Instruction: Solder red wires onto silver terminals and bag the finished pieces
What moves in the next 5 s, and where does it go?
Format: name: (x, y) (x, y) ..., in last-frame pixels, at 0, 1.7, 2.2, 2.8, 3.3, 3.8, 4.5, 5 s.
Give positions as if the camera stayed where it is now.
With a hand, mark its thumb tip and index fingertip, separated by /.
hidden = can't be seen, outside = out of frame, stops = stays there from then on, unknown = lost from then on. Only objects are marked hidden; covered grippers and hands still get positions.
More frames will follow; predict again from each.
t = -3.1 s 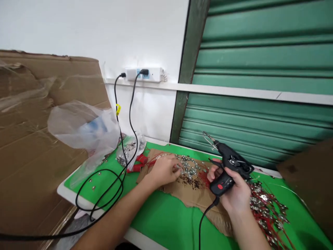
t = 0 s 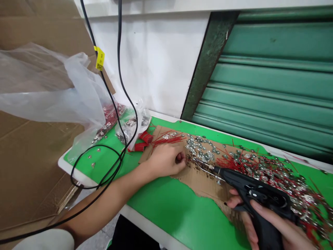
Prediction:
black soldering gun: (256, 198) hidden hidden (255, 199) (253, 198) (254, 198) (254, 197) (275, 201)

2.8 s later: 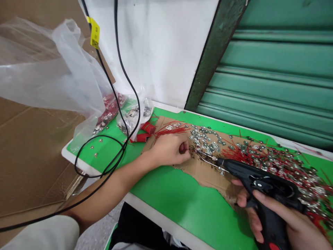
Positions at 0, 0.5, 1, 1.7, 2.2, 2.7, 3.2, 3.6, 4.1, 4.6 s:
black soldering gun: (265, 190) (264, 188) (265, 189) (264, 188) (290, 192) (332, 207) outside outside outside outside
pile of red-wired silver terminals: (278, 169) (278, 169) (278, 169) (278, 169) (278, 169) (278, 169) (278, 169) (278, 169) (289, 177) (290, 176)
short red wire: (188, 149) (188, 148) (188, 148) (188, 149) (188, 150) (189, 150) (188, 151) (226, 171) hidden hidden
left hand: (187, 152)/(186, 151) (187, 151)/(186, 150) (187, 151)/(186, 151) (188, 151)/(186, 151) (187, 152)/(186, 152) (186, 154)/(186, 154) (186, 154)/(187, 155) (226, 176)/(227, 177) (325, 235)/(275, 172) outside/(297, 168)
right hand: (251, 189)/(239, 195) (249, 188)/(240, 189) (254, 188)/(231, 191) (252, 187)/(230, 190) (288, 199)/(267, 183) outside/(304, 191) outside outside outside unknown

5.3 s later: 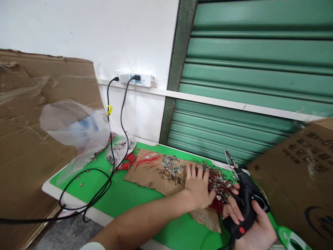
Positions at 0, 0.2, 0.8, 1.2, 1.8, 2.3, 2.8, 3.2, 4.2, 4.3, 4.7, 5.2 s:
black soldering gun: (246, 192) (246, 191) (245, 191) (247, 193) (246, 193) (241, 190) (215, 171) (203, 166) (202, 171) stops
pile of red-wired silver terminals: (217, 183) (218, 183) (220, 181) (229, 191) stops
short red wire: hidden hidden hidden hidden hidden hidden hidden hidden hidden hidden (153, 157) (157, 172)
left hand: (219, 188)/(208, 168) (219, 188)/(207, 168) (229, 194)/(224, 177) (195, 165)/(198, 166) (184, 164)/(188, 163) (166, 161)/(170, 158) (163, 165)/(164, 163) (165, 165)/(165, 166) (152, 161)/(150, 161) (152, 161)/(150, 161) (151, 157)/(151, 159) (154, 175)/(154, 175)
right hand: (251, 203)/(239, 185) (250, 202)/(238, 185) (251, 201)/(238, 185) (251, 201)/(243, 189) (250, 202)/(242, 188) (245, 199)/(234, 184) (213, 171)/(206, 164) (203, 166)/(195, 161) (201, 171)/(194, 165) stops

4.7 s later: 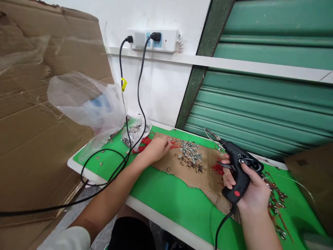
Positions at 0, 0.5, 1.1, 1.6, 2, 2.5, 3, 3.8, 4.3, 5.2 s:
black soldering gun: (240, 163) (242, 163) (231, 169) (218, 174) stops
short red wire: (171, 142) (176, 158) stops
left hand: (170, 143)/(169, 145) (174, 161)/(173, 162) stops
right hand: (240, 163)/(228, 156) (242, 163)/(229, 156) (225, 170)/(214, 169) (213, 175)/(207, 181) (211, 175)/(207, 183) (211, 174)/(206, 183) (209, 175)/(205, 183) (208, 176)/(205, 184) (209, 176)/(204, 183) (211, 176)/(203, 181)

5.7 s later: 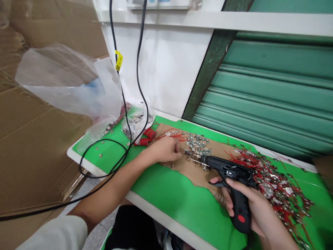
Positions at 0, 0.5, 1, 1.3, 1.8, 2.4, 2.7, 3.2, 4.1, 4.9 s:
black soldering gun: (234, 176) (235, 176) (247, 178) (261, 177) (280, 181) outside (323, 187) (295, 179) (288, 178) (268, 179)
short red wire: (182, 151) (182, 151) (182, 152) (181, 152) (180, 150) (238, 169) hidden hidden hidden hidden
left hand: (179, 154)/(177, 155) (179, 154)/(176, 156) (178, 155)/(177, 156) (178, 154)/(176, 155) (178, 153)/(177, 154) (241, 177)/(241, 167) (193, 146)/(193, 147) (194, 145)/(194, 144) (189, 154)/(188, 153) (176, 138)/(173, 139)
right hand: (226, 178)/(213, 181) (226, 178)/(213, 181) (243, 180)/(226, 178) (256, 181)/(236, 171) (278, 182)/(258, 166) outside/(322, 180) (323, 194)/(305, 172) (297, 184)/(281, 167) (292, 183)/(275, 166) (266, 180)/(251, 164)

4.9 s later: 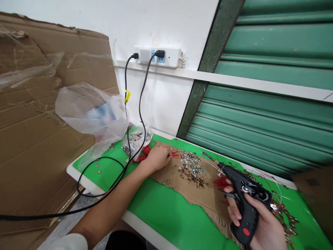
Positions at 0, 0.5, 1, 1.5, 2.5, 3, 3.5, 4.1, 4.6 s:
black soldering gun: (246, 192) (243, 191) (239, 190) (239, 190) (220, 190) stops
short red wire: hidden (176, 155) (178, 155) (178, 156) (174, 168) stops
left hand: (170, 155)/(168, 157) (175, 158)/(175, 158) (177, 157)/(175, 156) (177, 155)/(174, 156) (171, 170)/(170, 169) stops
right hand: (243, 193)/(233, 179) (241, 192)/(230, 180) (236, 192)/(226, 183) (234, 191)/(223, 184) (214, 190)/(207, 199) (211, 191)/(206, 198) (211, 191)/(204, 199) (210, 190)/(202, 198) (210, 191)/(207, 197)

